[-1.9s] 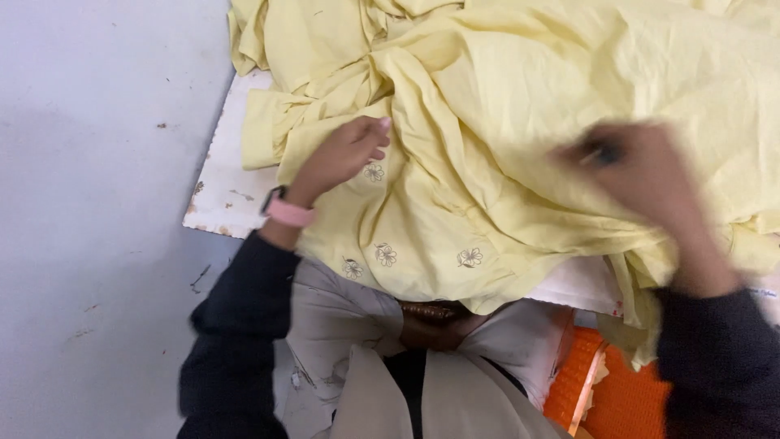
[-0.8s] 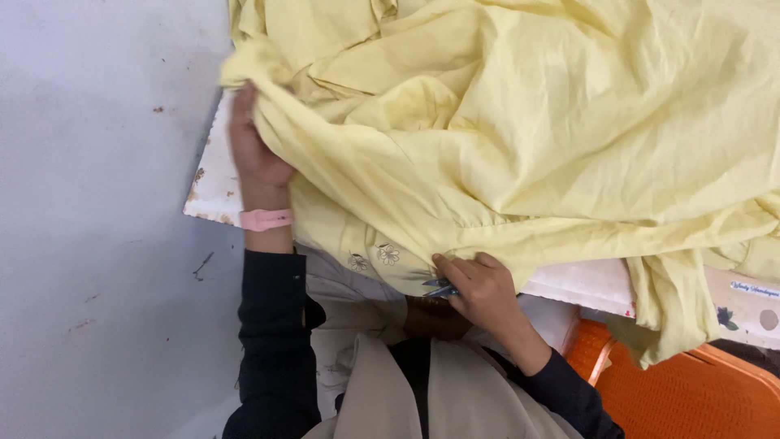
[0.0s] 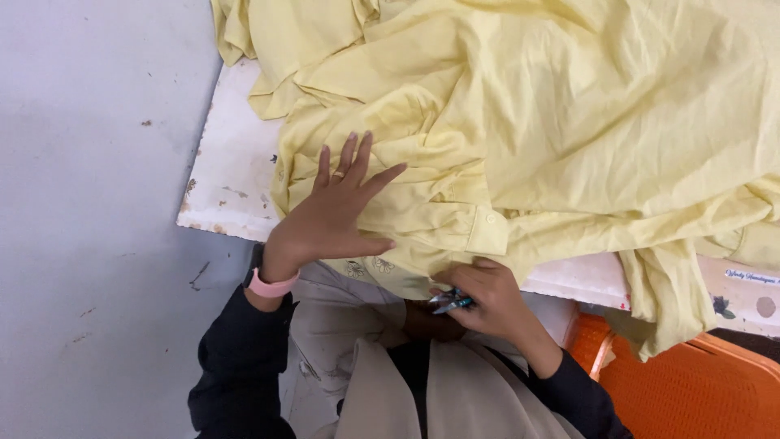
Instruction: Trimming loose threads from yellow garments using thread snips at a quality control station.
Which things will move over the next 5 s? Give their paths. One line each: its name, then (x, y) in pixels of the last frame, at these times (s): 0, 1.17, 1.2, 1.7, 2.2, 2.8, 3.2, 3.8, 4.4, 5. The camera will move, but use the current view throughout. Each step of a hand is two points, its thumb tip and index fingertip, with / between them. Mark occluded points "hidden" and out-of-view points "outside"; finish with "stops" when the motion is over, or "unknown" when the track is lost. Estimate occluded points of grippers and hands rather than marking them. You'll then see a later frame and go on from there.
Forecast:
yellow embroidered blouse: (524, 152) (524, 148) (524, 147) (518, 142) (517, 144) (516, 142) (514, 141) (490, 150) (494, 148) (495, 145)
teal and black thread snips: (452, 301) (515, 256) (515, 256) (502, 250) (505, 251) (568, 205) (488, 198) (489, 245) (464, 260) (505, 256)
left hand: (396, 251)/(407, 169) (473, 220)/(468, 162) (471, 219)/(466, 162) (464, 222)/(456, 166) (462, 224)/(458, 174) (328, 173)/(340, 154) (313, 203)/(335, 194) (420, 264)/(422, 246) (438, 265)/(425, 275) (436, 256)/(426, 239)
right hand: (432, 297)/(436, 282) (498, 255)/(513, 245) (497, 253)/(513, 243) (490, 244)/(503, 241) (492, 247)/(511, 238) (538, 195)/(529, 199) (475, 189)/(458, 185) (453, 240)/(470, 214) (454, 264)/(464, 250) (472, 247)/(467, 228)

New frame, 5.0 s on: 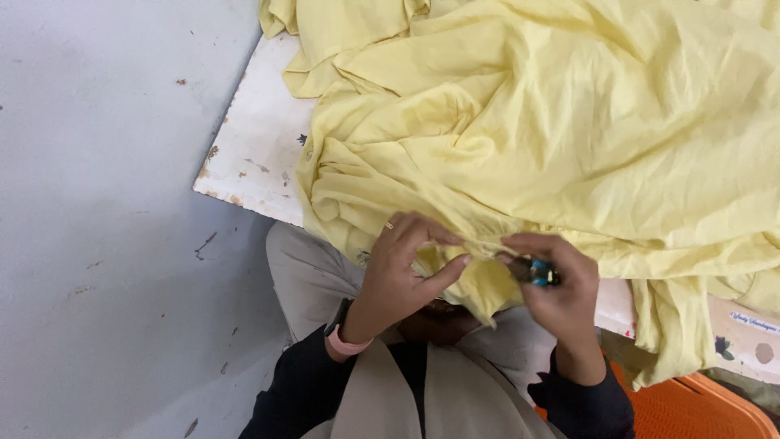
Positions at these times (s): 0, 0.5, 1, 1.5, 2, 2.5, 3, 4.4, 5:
teal and black thread snips: (533, 270) (525, 240) (532, 262) (558, 231) (531, 228) (519, 252) (518, 253) stops
left hand: (467, 260)/(460, 242) (493, 254)/(496, 245) (482, 244)/(492, 253) (446, 259)/(453, 241) (463, 270)/(479, 211) (468, 270)/(482, 203) (465, 273)/(482, 210) (473, 272)/(476, 205) (473, 275)/(475, 215)
right hand: (499, 256)/(498, 237) (494, 240)/(515, 223) (510, 258)/(514, 249) (524, 213)/(535, 215) (516, 226)/(535, 202) (506, 248)/(520, 237) (505, 251)/(515, 236) (510, 256)/(518, 248) (515, 256)/(521, 247)

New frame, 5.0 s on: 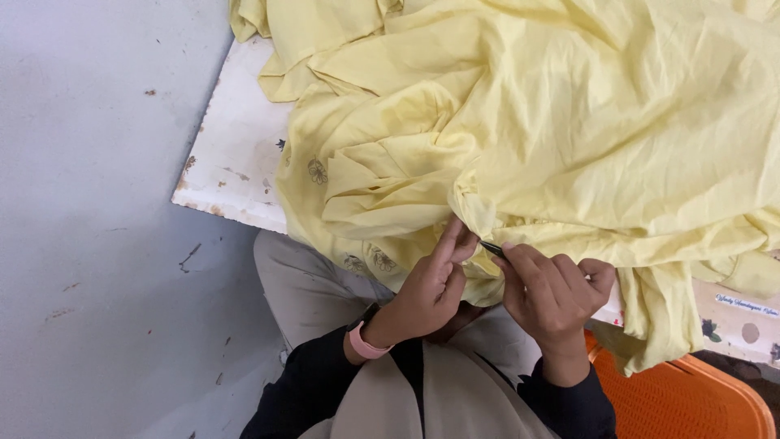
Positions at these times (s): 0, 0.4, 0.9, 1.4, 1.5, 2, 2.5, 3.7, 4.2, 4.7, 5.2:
teal and black thread snips: (496, 250) (498, 250) (520, 282) (512, 246) (502, 257) (483, 289) (487, 263) (497, 252) (487, 243) (511, 222) (493, 238)
left hand: (459, 272)/(457, 212) (458, 271)/(457, 212) (449, 264)/(450, 188) (450, 291)/(456, 301) (471, 316)/(469, 315) (456, 260)/(456, 240) (461, 263)/(456, 243) (412, 255)/(422, 219) (361, 202)/(328, 183) (378, 196)/(377, 178) (432, 239)/(428, 234)
right hand: (498, 251)/(504, 242) (499, 251)/(507, 242) (473, 293)/(496, 258) (487, 239)/(491, 249) (475, 244)/(480, 253) (455, 286)/(471, 269) (488, 254)/(493, 256) (455, 254)/(484, 236) (459, 233)/(470, 238) (478, 223)/(484, 217) (447, 235)/(458, 225)

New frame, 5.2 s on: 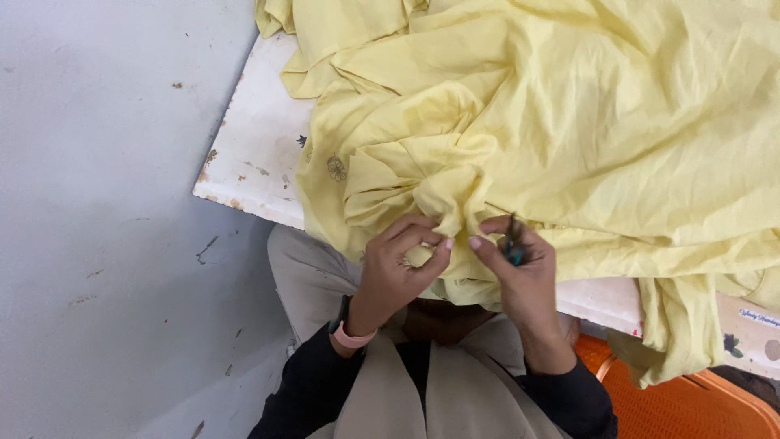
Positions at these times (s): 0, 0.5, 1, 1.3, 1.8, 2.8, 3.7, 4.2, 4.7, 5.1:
yellow embroidered blouse: (542, 156) (541, 156) (541, 154) (550, 152) (560, 160) (523, 141) (537, 131) (539, 135) (549, 136) (540, 140)
teal and black thread snips: (513, 243) (484, 261) (446, 279) (435, 303) (570, 270) (484, 326) (675, 206) (623, 224) (574, 242) (536, 256)
left hand: (451, 241)/(447, 236) (443, 251)/(432, 234) (438, 259)/(439, 246) (448, 278)/(453, 262) (324, 180)/(275, 140) (432, 195)/(410, 172) (290, 136)/(293, 141) (280, 131)/(277, 130) (328, 149)/(304, 124) (315, 163)/(326, 126)
right hand: (466, 238)/(478, 228) (450, 243)/(451, 238) (468, 257)/(443, 246) (459, 268)/(437, 267) (551, 248)/(561, 251) (494, 320)/(463, 312) (640, 187)/(645, 189) outside (765, 243)/outside (531, 268)/(537, 223)

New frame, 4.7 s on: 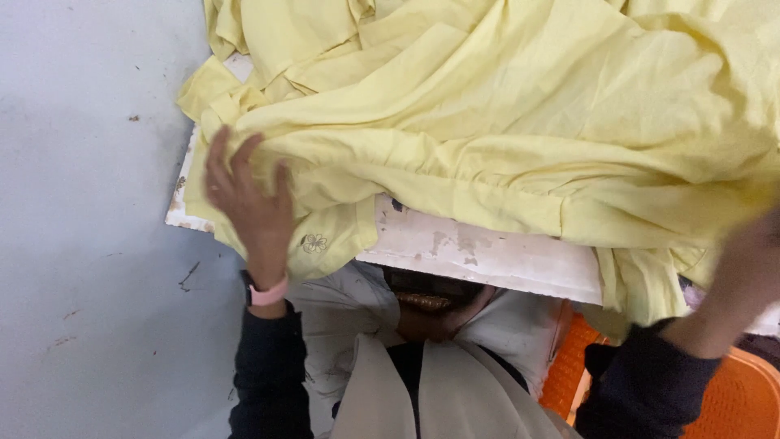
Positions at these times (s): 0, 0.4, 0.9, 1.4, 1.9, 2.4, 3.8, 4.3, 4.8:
yellow embroidered blouse: (506, 122) (490, 127) (477, 134) (450, 136) (458, 137) (451, 139) (459, 143) stops
teal and black thread snips: (542, 222) (507, 241) (515, 237) (524, 233) (487, 283) (452, 289) (504, 306) (484, 304) (458, 267)
left hand: (287, 161)/(260, 140) (273, 176)/(284, 139) (361, 202)/(361, 167) (389, 214)/(374, 211) (430, 274)/(431, 257) (417, 267)/(417, 234) (434, 256)/(439, 241) (439, 269)/(438, 271) (436, 277)/(430, 277)
right hand: (719, 199)/(735, 169) (505, 252)/(503, 208) (727, 181)/(732, 202) (518, 240)/(527, 215) (465, 262)/(467, 245) (435, 301)/(442, 275) (485, 281)/(477, 291) (466, 302)/(476, 284) (458, 268)/(469, 266)

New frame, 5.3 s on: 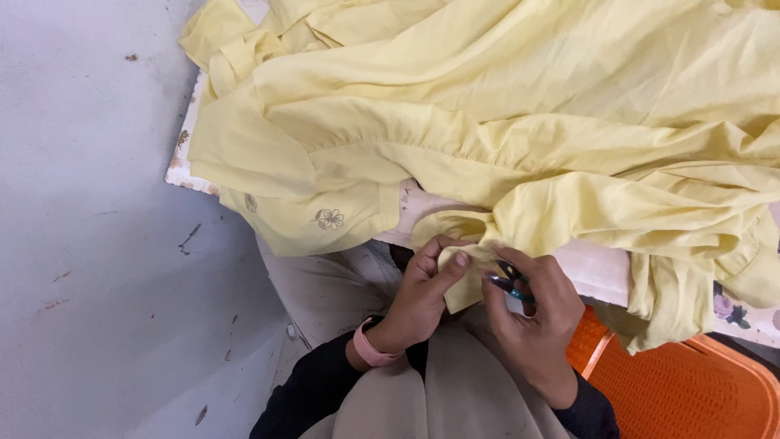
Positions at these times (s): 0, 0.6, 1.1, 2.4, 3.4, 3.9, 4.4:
yellow embroidered blouse: (502, 122) (506, 122) (508, 121) (514, 127) (519, 124) (503, 125) (506, 131)
teal and black thread snips: (512, 284) (564, 276) (513, 273) (619, 276) (587, 254) (516, 327) hidden
left hand: (465, 258)/(473, 246) (475, 260)/(479, 246) (481, 261)/(485, 253) (484, 256)/(501, 252) (449, 276)/(428, 232) (431, 256)/(431, 255) (462, 284)/(483, 277)
right hand: (489, 266)/(497, 250) (537, 255)/(540, 260) (493, 268)/(515, 265) (579, 255)/(578, 231) (541, 237)/(555, 225) (511, 281)/(504, 272) (492, 311)/(487, 305)

